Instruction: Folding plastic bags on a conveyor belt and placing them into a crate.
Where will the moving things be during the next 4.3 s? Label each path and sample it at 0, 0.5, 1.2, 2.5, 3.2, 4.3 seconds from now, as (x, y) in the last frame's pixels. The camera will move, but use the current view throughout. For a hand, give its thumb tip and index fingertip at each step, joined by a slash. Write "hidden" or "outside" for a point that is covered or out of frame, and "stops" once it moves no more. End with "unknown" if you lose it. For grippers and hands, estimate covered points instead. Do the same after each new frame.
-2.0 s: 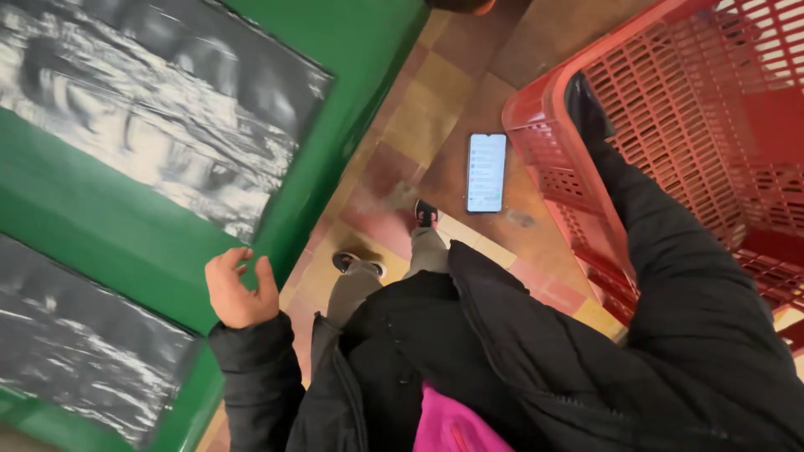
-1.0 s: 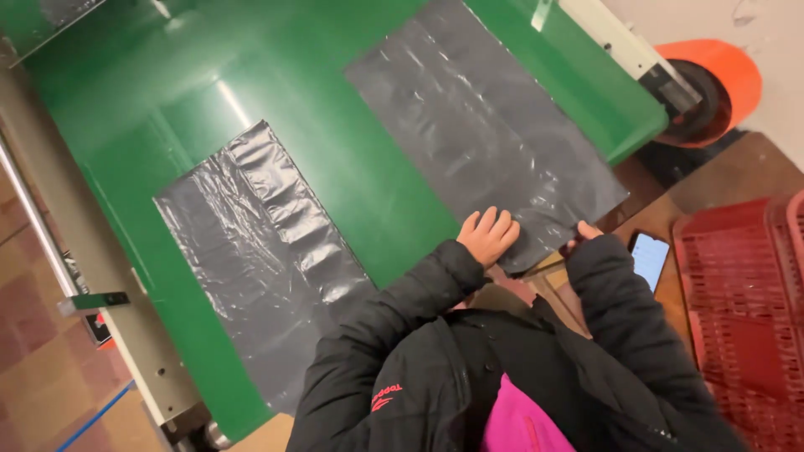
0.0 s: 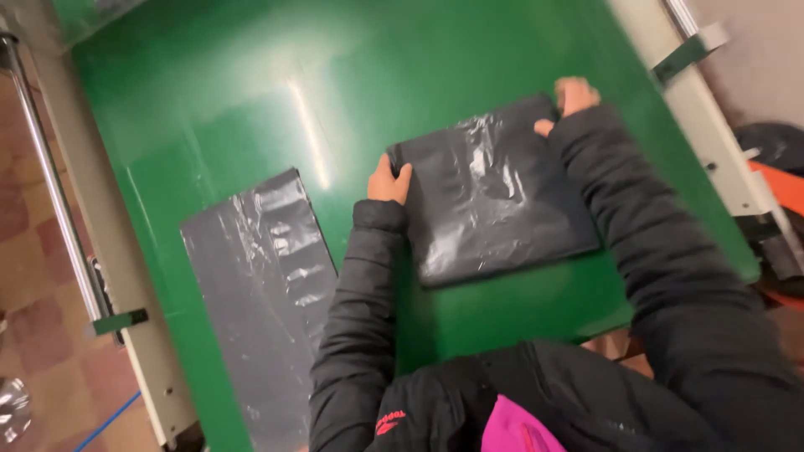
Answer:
dark gray plastic bag: (492, 191) (493, 209) (499, 217) (509, 288) stops
dark gray plastic bag: (261, 301) (261, 301) (261, 301) (255, 375) (266, 301) (263, 314)
left hand: (409, 164)/(392, 155) (441, 194)/(470, 186) (455, 273)/(450, 264) outside/(276, 439) (162, 321)/(217, 306) (201, 305)/(249, 286)
right hand: (536, 128)/(554, 92) (521, 140)/(523, 125) (540, 237)/(540, 233) (364, 448)/(332, 442) (306, 277)/(309, 266) (293, 310)/(277, 309)

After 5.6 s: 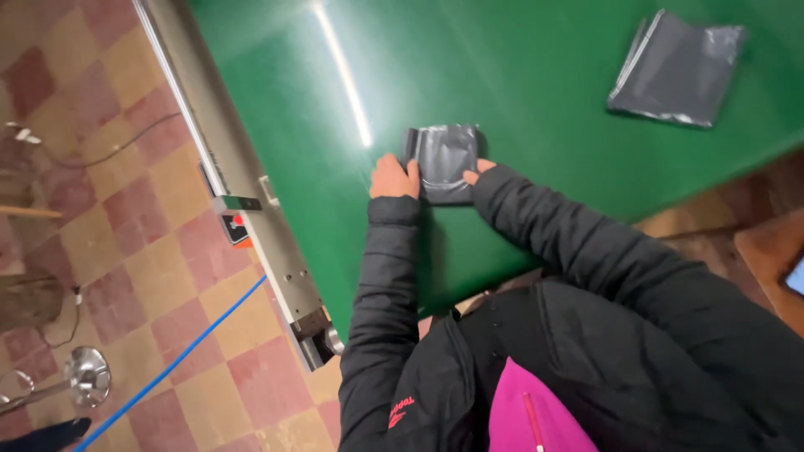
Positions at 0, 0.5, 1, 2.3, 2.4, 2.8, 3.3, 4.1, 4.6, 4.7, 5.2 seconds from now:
dark gray plastic bag: (676, 70) (676, 70) (636, 76) outside outside outside outside hidden hidden hidden hidden
dark gray plastic bag: (445, 163) (614, 66) (611, 78) outside outside outside outside outside stops
dark gray plastic bag: hidden hidden hidden hidden hidden hidden (661, 34) (625, 132) (653, 148) (657, 152) (685, 161)
left hand: (411, 159)/(395, 161) (571, 68)/(556, 67) (599, 68)/(570, 56) outside outside (618, 232)/(615, 237) (614, 235)/(607, 240) (695, 257)/(708, 249) (712, 262)/(719, 260) (711, 262)/(720, 260) (708, 266)/(730, 261)
right hand: (461, 170)/(462, 163) (656, 63)/(695, 32) (691, 131)/(721, 94) outside outside outside outside outside outside outside outside

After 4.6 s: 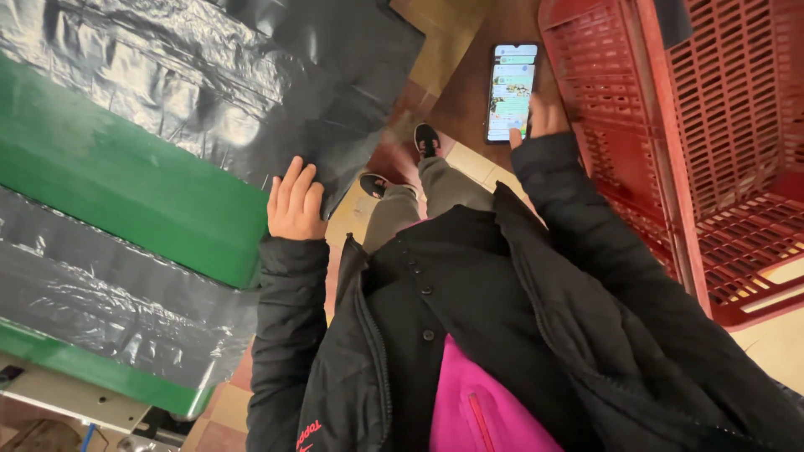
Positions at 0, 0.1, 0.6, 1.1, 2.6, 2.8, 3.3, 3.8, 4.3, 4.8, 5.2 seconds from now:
dark gray plastic bag: (226, 82) (232, 83) (265, 76) (284, 77) (83, 69) (59, 86) (62, 84) (87, 120) (0, 316) stops
dark gray plastic bag: (123, 291) (123, 291) (123, 291) (123, 291) (123, 291) (123, 291) (123, 291) (123, 291) (123, 291) (48, 368) outside
left hand: (316, 191)/(319, 186) (315, 192)/(319, 187) (318, 196)/(323, 184) (324, 200)/(323, 187) (76, 114)/(136, 66) (103, 152)/(147, 106) (224, 168)/(213, 165) (195, 94)/(195, 106) (204, 340)/(212, 333) (194, 387)/(199, 382) (1, 340)/outside
right hand: (509, 133)/(532, 94) (499, 120)/(546, 75) (499, 77)/(564, 43) (498, 92)/(560, 51) outside (198, 44)/(182, 48) (250, 123)/(232, 108) (256, 93)/(254, 83) (308, 210)/(304, 203) (283, 263)/(277, 253) (102, 169)/(78, 163)

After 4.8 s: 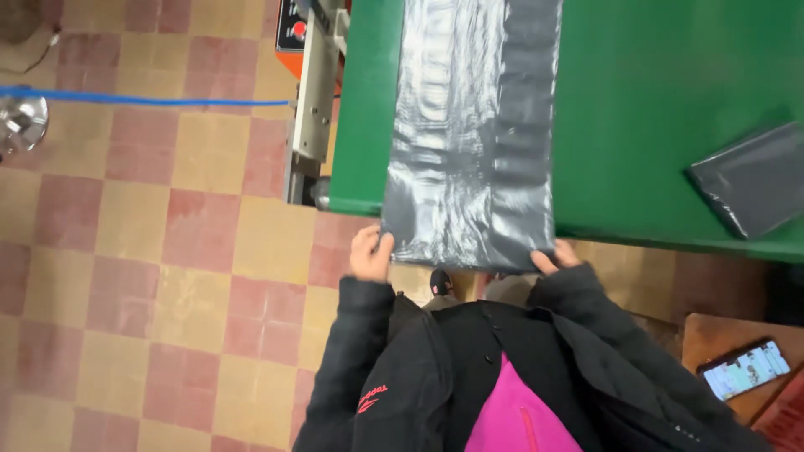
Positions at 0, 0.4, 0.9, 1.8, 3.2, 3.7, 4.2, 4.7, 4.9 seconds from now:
dark gray plastic bag: (751, 180) (751, 180) (751, 180) (751, 180) outside outside outside outside hidden
dark gray plastic bag: (475, 132) (489, 105) (469, 103) (472, 117) (692, 166) (736, 252) outside outside outside
dark gray plastic bag: hidden hidden hidden hidden hidden hidden outside outside (739, 140)
left hand: (387, 232)/(387, 233) (418, 72)/(429, 65) (426, 55)/(416, 37) (426, 141)/(419, 114) (685, 147)/(668, 117) (723, 235)/(761, 223) (661, 220)/(683, 183) (644, 221)/(661, 187) (648, 217)/(665, 185)
right hand: (536, 254)/(534, 243) (584, 95)/(576, 76) (517, 27)/outside (526, 138)/(525, 131) (717, 181)/(770, 182) (762, 265)/(797, 219) unknown

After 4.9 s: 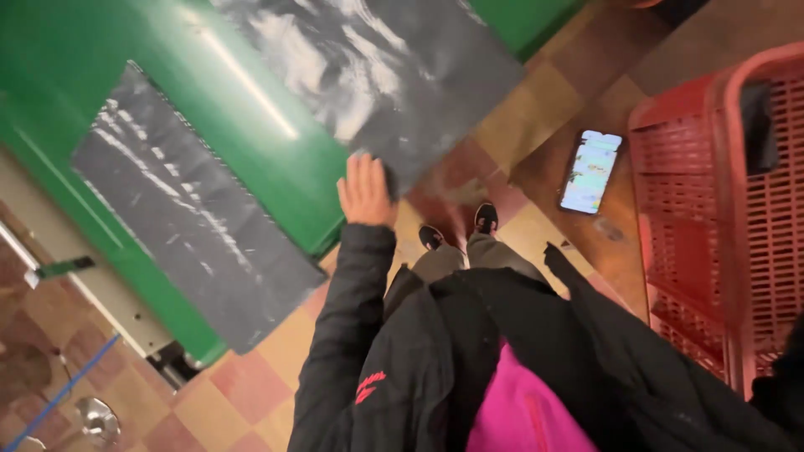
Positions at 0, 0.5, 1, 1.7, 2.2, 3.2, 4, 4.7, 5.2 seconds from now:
dark gray plastic bag: (377, 75) (332, 110) (330, 96) (320, 102) (317, 100) (348, 116) (375, 100) stops
dark gray plastic bag: (191, 207) (191, 207) (191, 207) (191, 207) (191, 207) (191, 207) (218, 211) (180, 202) (199, 194)
left hand: (396, 186)/(369, 160) (363, 227)/(360, 212) (228, 110)/(234, 109) (298, 101)/(289, 91) (240, 138)/(287, 119) (315, 129)/(320, 129) (247, 324)/(235, 322) (96, 286)/(108, 270) (135, 223)/(121, 219)
right hand: (688, 101)/(700, 66) (492, 143)/(478, 122) (329, 6)/outside (318, 18)/(314, 2) (365, 81)/(349, 78) (379, 136)/(377, 127) (340, 249)/(333, 229) (203, 143)/(200, 168) (157, 132)/(151, 109)

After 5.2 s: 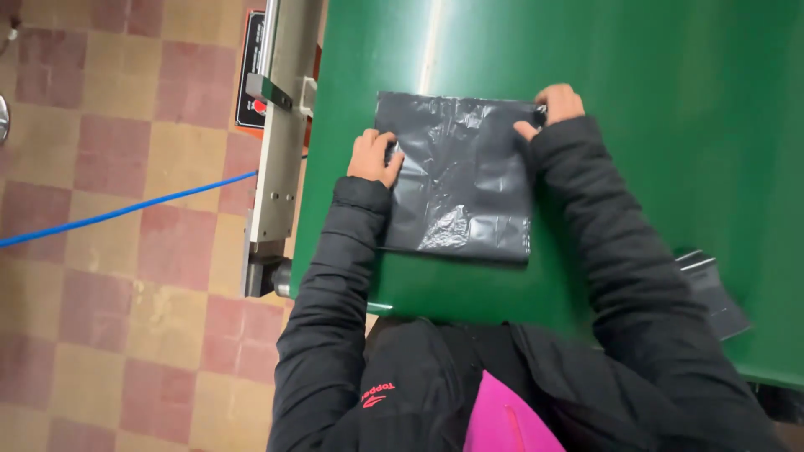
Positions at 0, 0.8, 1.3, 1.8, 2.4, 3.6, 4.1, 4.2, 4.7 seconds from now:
dark gray plastic bag: (714, 295) (714, 295) (714, 295) (714, 295) (714, 295) outside outside outside hidden
dark gray plastic bag: (455, 178) (465, 200) (472, 223) (499, 256) (652, 345) outside outside outside outside
left hand: (401, 158)/(393, 142) (356, 153)/(400, 155) (404, 259)/(402, 258) (475, 229)/(464, 223) (641, 334)/(637, 315) outside outside (721, 451)/(746, 443) (682, 434)/(699, 421)
right hand: (519, 124)/(540, 105) (523, 232)/(520, 229) (481, 274)/(478, 255) (509, 296)/(511, 274) (665, 360)/(710, 368) outside outside outside outside

